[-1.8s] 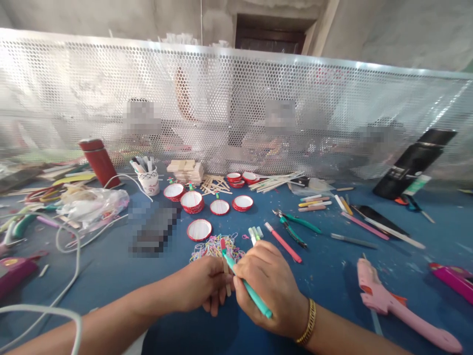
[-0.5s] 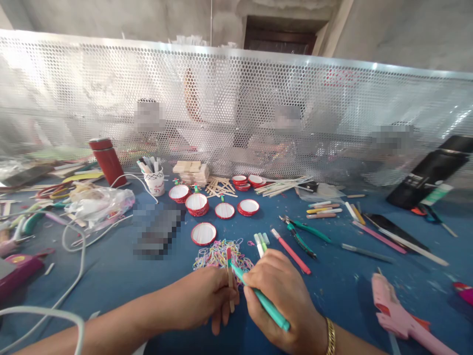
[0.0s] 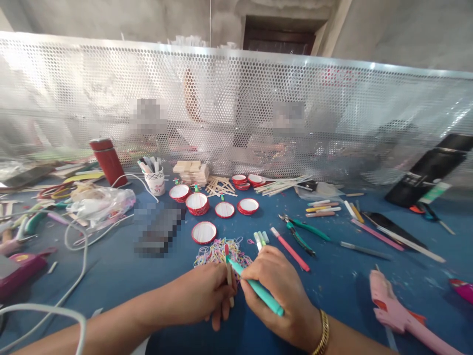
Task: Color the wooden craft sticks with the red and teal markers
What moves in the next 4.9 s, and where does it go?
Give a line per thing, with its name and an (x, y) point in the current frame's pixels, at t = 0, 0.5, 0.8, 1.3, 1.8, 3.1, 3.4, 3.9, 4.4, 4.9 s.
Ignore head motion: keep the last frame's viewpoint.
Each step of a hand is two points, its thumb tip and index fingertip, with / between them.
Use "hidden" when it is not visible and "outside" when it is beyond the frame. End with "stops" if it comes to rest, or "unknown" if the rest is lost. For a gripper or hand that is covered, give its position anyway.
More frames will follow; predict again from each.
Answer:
left hand: (231, 294)/(234, 303) (235, 290)/(233, 304) (237, 288)/(234, 302) stops
right hand: (248, 283)/(244, 287) (251, 290)/(243, 286) (254, 280)/(249, 277) (254, 284)/(247, 284) (253, 281)/(247, 281) (253, 281)/(248, 279) (255, 279)/(250, 279) (255, 280)/(249, 279) (253, 283)/(248, 283) (252, 286)/(245, 285)

